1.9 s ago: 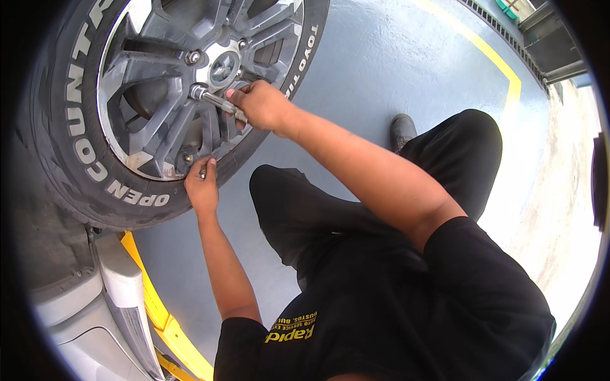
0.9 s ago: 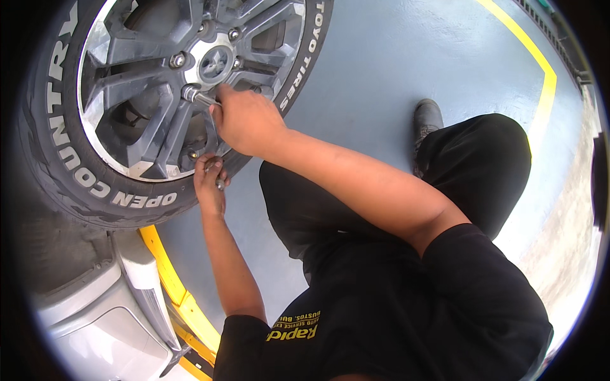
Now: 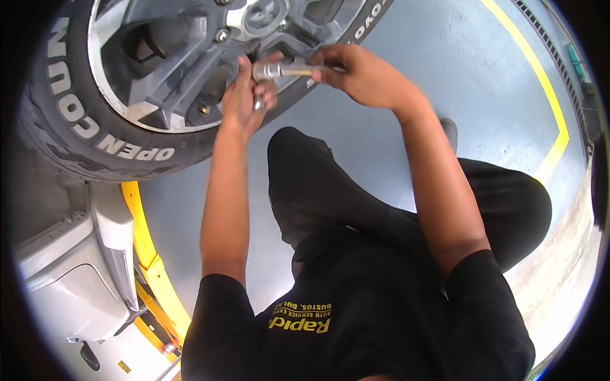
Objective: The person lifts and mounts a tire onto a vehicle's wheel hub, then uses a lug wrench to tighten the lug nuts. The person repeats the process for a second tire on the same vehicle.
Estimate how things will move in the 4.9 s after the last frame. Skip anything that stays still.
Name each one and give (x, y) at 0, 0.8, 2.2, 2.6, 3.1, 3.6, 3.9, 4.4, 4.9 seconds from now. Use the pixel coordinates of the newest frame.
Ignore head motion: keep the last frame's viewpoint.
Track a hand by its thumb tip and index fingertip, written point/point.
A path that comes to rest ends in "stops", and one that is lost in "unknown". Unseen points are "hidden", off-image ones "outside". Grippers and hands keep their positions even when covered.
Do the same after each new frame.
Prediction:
chrome socket wrench with extension bar: (289, 70) (274, 60) (272, 61) (269, 60) (266, 59) (313, 67) (328, 43) outside outside
chrome lug nut: (256, 72) (250, 46) stops
chrome lug nut: (258, 105) (267, 89) (264, 88) (255, 95) (266, 97) (260, 84) (281, 42) outside outside
left hand: (244, 57)/(283, 62) (253, 49)/(281, 48) (260, 54)/(276, 52) (254, 58)/(271, 52) (261, 75)/(277, 74) (250, 78)/(259, 76) (271, 37)/(274, 36) outside outside
right hand: (314, 75)/(314, 67) (289, 74)/(303, 71) (292, 61)/(290, 79) (280, 66)/(283, 84) (274, 66)/(284, 68) (325, 67)/(327, 69) (351, 50)/(348, 40) (318, 4)/outside (328, 10)/(341, 0)

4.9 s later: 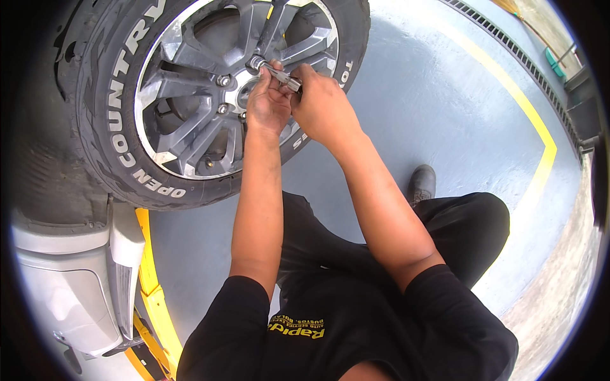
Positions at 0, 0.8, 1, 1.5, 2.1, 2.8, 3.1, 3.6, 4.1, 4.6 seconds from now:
chrome socket wrench with extension bar: (278, 74) (274, 76) (275, 75) (276, 76) (275, 75) (277, 73) (272, 80) (267, 118) (260, 119) (313, 196)
left hand: (262, 69)/(276, 64) (259, 71)/(283, 75) (264, 72)/(285, 68) (265, 73)/(284, 72) (268, 73)/(283, 73) (269, 68)/(279, 69) (273, 76)/(283, 80) (256, 102)/(271, 103) (265, 105)/(257, 129) (311, 214)/(294, 229)
right hand: (291, 92)/(302, 81) (286, 86)/(303, 98) (285, 81)/(299, 105) (291, 81)/(300, 103) (293, 80)/(290, 104) (342, 116)/(364, 111) (398, 150)/(404, 143) (509, 223)/(498, 231) (472, 341)/(467, 342) (546, 327)/(538, 332)

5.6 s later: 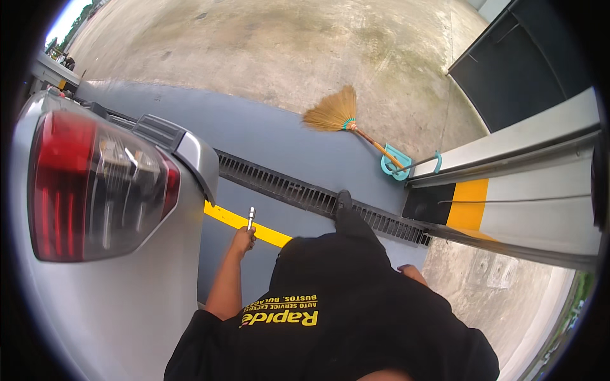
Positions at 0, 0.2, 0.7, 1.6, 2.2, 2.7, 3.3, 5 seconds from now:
chrome socket wrench with extension bar: (251, 220) (267, 219) (217, 107) (114, 99) (83, 99) (66, 129) (56, 180) hidden
left hand: (257, 229)/(256, 234) (270, 222)/(270, 229) (217, 109)/(221, 113) (157, 102)/(160, 100) (83, 98)/(85, 97) (63, 126)/(65, 129) (70, 180)/(73, 177) (93, 219)/(95, 216)
right hand: (400, 259)/(399, 262) (413, 157)/(412, 161) (352, 72)/(355, 78) (173, 29)/(177, 30) (86, 85)/(88, 86) (65, 131)/(67, 130) (56, 182)/(58, 180) (78, 252)/(79, 250)

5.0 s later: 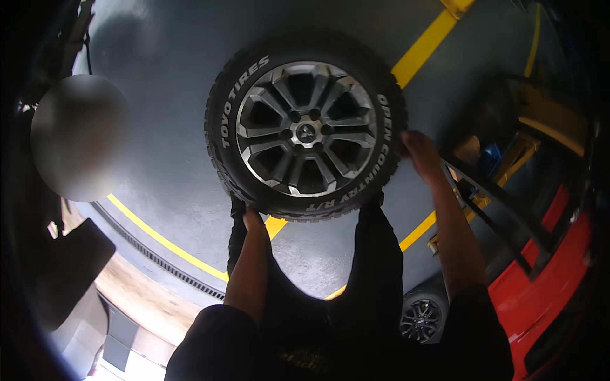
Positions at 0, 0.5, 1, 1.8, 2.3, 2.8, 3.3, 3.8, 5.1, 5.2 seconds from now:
Toyo tire on alloy wheel: (306, 129) (309, 124) (315, 108) (279, 68) (240, 70) (303, 68) (208, 16) outside outside outside
left hand: (247, 201)/(252, 202) (243, 185)/(250, 192) (255, 170)/(262, 169) (319, 146)/(326, 145) (300, 173)/(302, 159) (315, 155)/(313, 141) (280, 179)/(275, 164) (211, 107)/(212, 87) (191, 131)/(185, 117) (184, 135)/(178, 122)
right hand: (409, 135)/(404, 139) (346, 75)/(346, 75) (345, 112)/(341, 106) (229, 155)/(260, 130) (234, 139)/(243, 124) (286, 58)/(284, 54) outside unknown

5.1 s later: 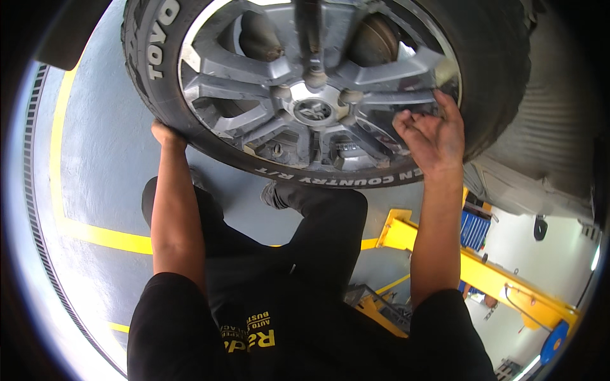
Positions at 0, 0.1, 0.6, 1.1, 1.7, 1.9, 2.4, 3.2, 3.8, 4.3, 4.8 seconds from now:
Toyo tire on alloy wheel: (319, 81) (317, 78) (328, 87) (314, 93) (328, 95) (326, 92) (343, 84) hidden hidden (330, 86) (330, 86)
left hand: (157, 113)/(168, 99) (155, 111)/(165, 97) (129, 111)/(140, 95) (122, 100)/(140, 87) (117, 118)/(119, 101) (114, 107)/(118, 88) (192, 80)/(197, 66) (376, 223)/(372, 215) (360, 183)/(356, 176) (364, 226)/(359, 220) (402, 243)/(389, 246)
right hand: (438, 88)/(421, 84) (443, 96)/(425, 90) (467, 146)/(448, 124) (467, 146)/(466, 126) (449, 159)/(447, 141) (447, 167)/(446, 158) (445, 152)/(440, 139) (385, 380)/outside (377, 370)/(376, 371) (409, 356)/(411, 356) (460, 199)/(463, 190)

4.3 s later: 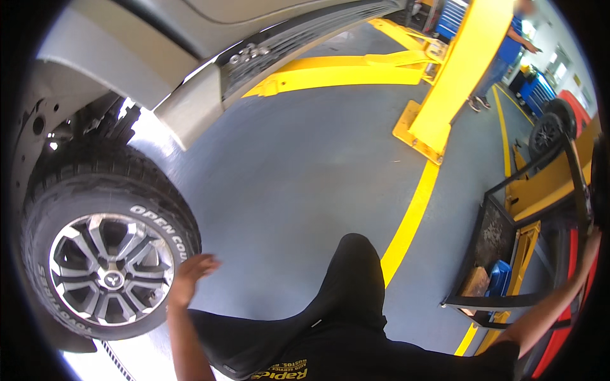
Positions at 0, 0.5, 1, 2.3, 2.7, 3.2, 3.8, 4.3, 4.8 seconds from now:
chrome socket wrench with extension bar: hidden (165, 267) (164, 313) (194, 330) (188, 322) (193, 320) (207, 316) (196, 321) (142, 292)
bunch of chrome lug nuts: (249, 53) (249, 53) (257, 42) (216, 270) (192, 315) (206, 315) (211, 324) (199, 326) (168, 301)
left hand: (203, 263)/(213, 258) (165, 258)/(178, 269) (173, 309)/(182, 320) (178, 321)/(178, 300) (176, 314)/(177, 302) (190, 312)/(193, 312) (214, 327)/(218, 328) (201, 330)/(202, 329) (164, 307)/(169, 304)
right hand: (587, 215)/(590, 207) (243, 75)/(243, 66) (246, 53)/(257, 38) (202, 292)/(199, 270) (186, 324)/(172, 315) (199, 317)/(212, 313) (175, 297)/(185, 294) (170, 317)/(174, 309) (143, 300)/(152, 297)

